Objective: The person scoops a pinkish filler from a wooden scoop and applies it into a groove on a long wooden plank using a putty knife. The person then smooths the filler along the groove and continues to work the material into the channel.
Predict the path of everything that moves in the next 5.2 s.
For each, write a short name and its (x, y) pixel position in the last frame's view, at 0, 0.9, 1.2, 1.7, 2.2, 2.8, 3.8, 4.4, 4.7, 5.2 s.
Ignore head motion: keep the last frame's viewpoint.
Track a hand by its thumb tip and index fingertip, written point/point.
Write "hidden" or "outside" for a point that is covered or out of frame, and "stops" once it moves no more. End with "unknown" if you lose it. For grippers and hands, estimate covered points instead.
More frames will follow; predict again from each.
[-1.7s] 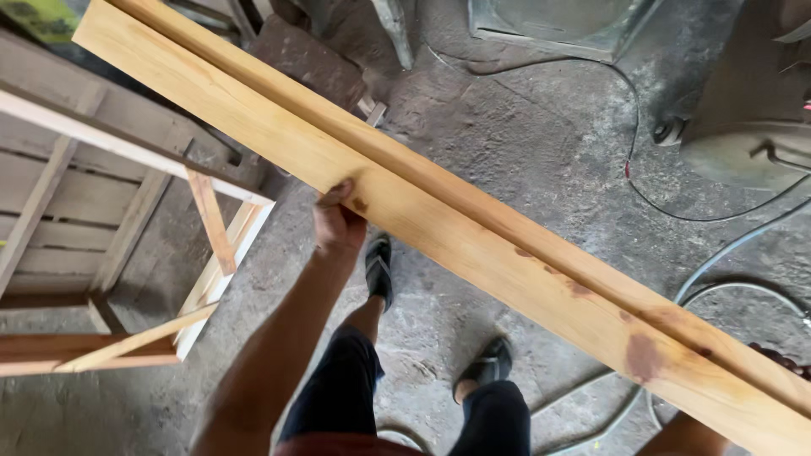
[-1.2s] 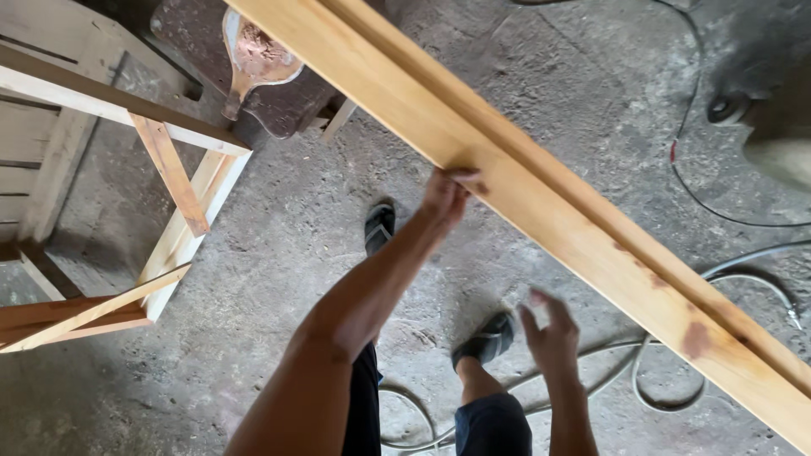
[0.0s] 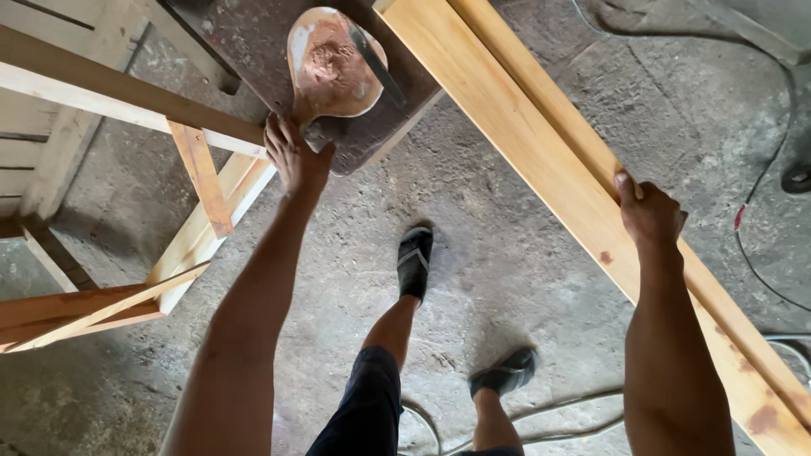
long grooved wooden plank: (608, 209) (624, 254) stops
wooden scoop with pink filler: (332, 66) (343, 148) (380, 166) (483, 211) (579, 259) (616, 263) (715, 272) outside outside outside
narrow metal putty knife: (376, 66) (375, 123) (421, 157) (585, 303) (591, 328) (604, 336) (681, 342) outside outside outside
left hand: (332, 142)/(279, 107) (353, 207)/(332, 204) (358, 219)/(345, 223) (432, 244)/(415, 241) (502, 269)/(499, 251) (544, 267)/(533, 242) (633, 280)/(649, 248) outside outside outside
right hand: (619, 175)/(629, 194) (413, 157)/(400, 132) (439, 193)/(437, 175) (586, 331)/(592, 326) (595, 353)/(599, 347) (617, 362)/(620, 357) (722, 393)/(734, 387) outside outside outside

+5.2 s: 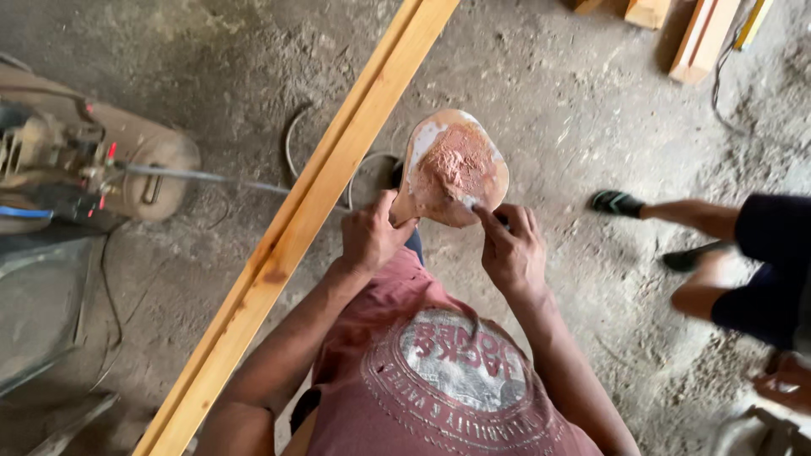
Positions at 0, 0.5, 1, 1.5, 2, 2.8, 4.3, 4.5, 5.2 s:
wooden scoop with pink filler: (452, 170) (436, 134) (418, 126) (422, 154) (413, 163) (406, 150) (387, 153) (389, 150) (381, 134)
narrow metal putty knife: (471, 204) (504, 154) (517, 107) (470, 78) (449, 81) (413, 80) (403, 86) (394, 106) (388, 62)
left hand: (416, 218)/(397, 192) (415, 182)/(391, 165) (413, 169)/(388, 157) (413, 195)/(391, 193) (407, 204)/(389, 202) (411, 193)/(394, 195) (391, 196)/(377, 196) (394, 193)/(380, 193) (383, 178)/(370, 177)
right hand: (488, 222)/(476, 204) (525, 173)/(517, 163) (532, 117)/(527, 112) (488, 97)/(481, 82) (467, 89)/(455, 84) (432, 85)/(423, 82) (418, 88)/(403, 87) (416, 106)/(404, 103) (403, 61)/(393, 61)

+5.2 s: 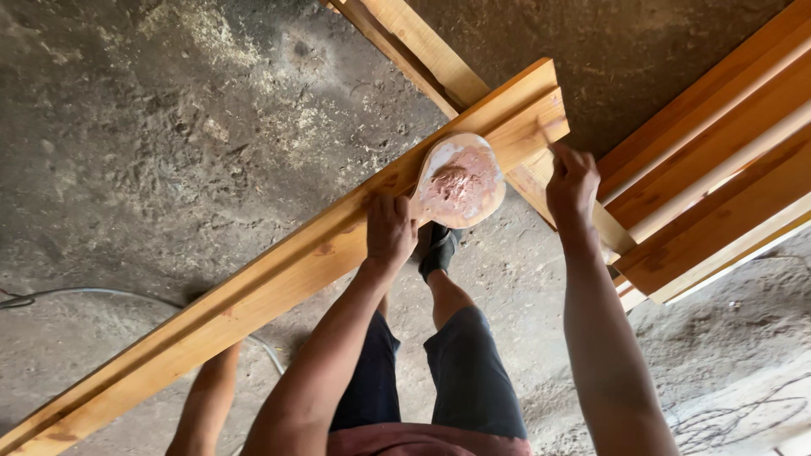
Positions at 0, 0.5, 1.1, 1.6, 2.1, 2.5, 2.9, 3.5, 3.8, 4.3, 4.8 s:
wooden scoop with pink filler: (457, 182) (366, 125) (386, 93) (394, 96) (391, 105) (394, 110) (389, 111) (378, 112) (379, 115) (380, 117) (370, 115)
narrow metal putty knife: (547, 138) (558, 95) (494, 110) (498, 109) (518, 114) (486, 119) (506, 122) (492, 126) (500, 120) (480, 115) (498, 88)
left hand: (410, 216)/(401, 206) (381, 177)/(355, 182) (382, 147)/(354, 142) (388, 148)/(362, 142) (383, 156)/(356, 149) (386, 160)/(361, 153) (381, 159)/(355, 153) (371, 158)/(347, 154) stops
right hand: (558, 157)/(552, 145) (575, 112)/(572, 108) (507, 130)/(478, 118) (514, 126)/(486, 116) (540, 124)/(515, 120) (503, 124)/(477, 134) (518, 117)/(511, 122) (508, 124)/(496, 129) (510, 120)/(493, 125) (504, 133)/(471, 128) (507, 85)/(494, 92)

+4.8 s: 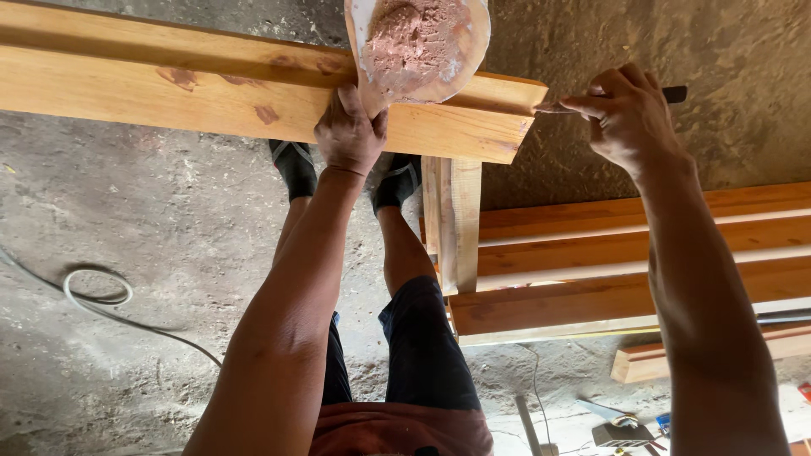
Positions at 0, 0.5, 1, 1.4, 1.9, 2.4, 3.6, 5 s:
wooden scoop with pink filler: (414, 44) (419, 63) (425, 75) (432, 86) (437, 86) (447, 82) (446, 54) (439, 36)
narrow metal putty knife: (570, 106) (554, 130) (529, 140) (540, 152) (541, 173) (586, 160) (548, 125) (519, 161)
left hand: (384, 103)/(352, 82) (383, 113)/(356, 97) (382, 120)/(357, 97) (394, 124)/(369, 100) (397, 125)/(374, 104) (401, 124)/(380, 98) (398, 100)/(376, 72) (411, 103)/(385, 81)
right hand: (580, 109)/(565, 109) (565, 138)/(547, 135) (541, 150)/(526, 146) (560, 172)/(532, 158) (558, 177)/(544, 177) (569, 167)/(552, 166) (573, 151)/(546, 138) (526, 181)/(528, 165)

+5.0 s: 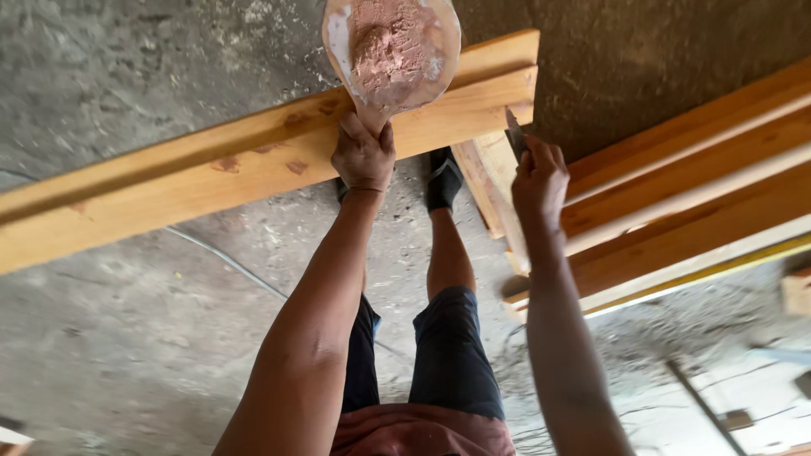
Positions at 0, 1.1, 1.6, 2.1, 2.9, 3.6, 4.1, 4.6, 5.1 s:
wooden scoop with pink filler: (389, 53) (379, 53) (372, 31) (245, 270) outside outside outside outside outside
narrow metal putty knife: (516, 133) (472, 96) (461, 90) (592, 130) outside outside outside outside outside
left hand: (389, 122)/(356, 113) (379, 113)/(345, 107) (361, 97)/(323, 83) (275, 344)/(243, 347) outside outside outside outside outside
right hand: (531, 150)/(526, 134) (487, 126)/(483, 102) (476, 119)/(466, 95) (626, 151)/(614, 134) outside outside outside outside outside

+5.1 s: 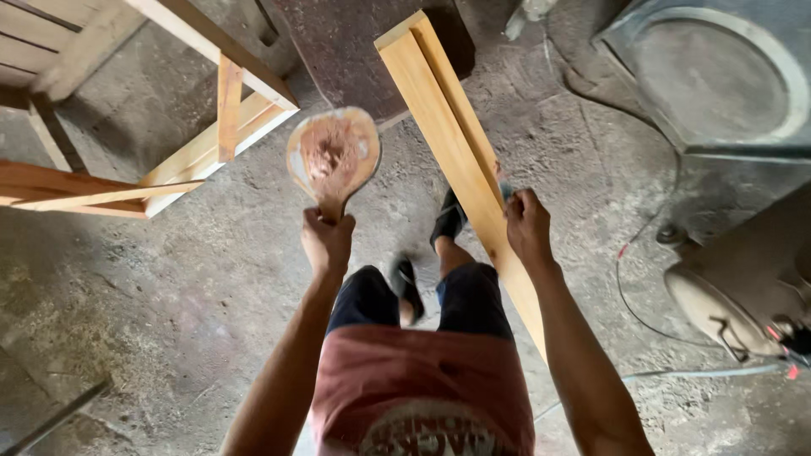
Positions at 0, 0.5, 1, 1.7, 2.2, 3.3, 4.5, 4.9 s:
wooden scoop with pink filler: (332, 155) (352, 60) (341, 61) stops
narrow metal putty knife: (504, 185) (506, 143) (487, 150) (412, 60) (409, 61) (416, 81) (404, 60) (438, 84)
left hand: (348, 218)/(327, 213) (368, 75)/(345, 71) (360, 87)/(342, 123) (351, 80)/(329, 108) stops
right hand: (509, 198)/(511, 201) (503, 160)/(501, 165) (488, 159)/(489, 164) (429, 74)/(422, 59) (428, 78)/(419, 64) (430, 95)/(422, 83) (420, 76)/(414, 59) (453, 91)/(443, 84)

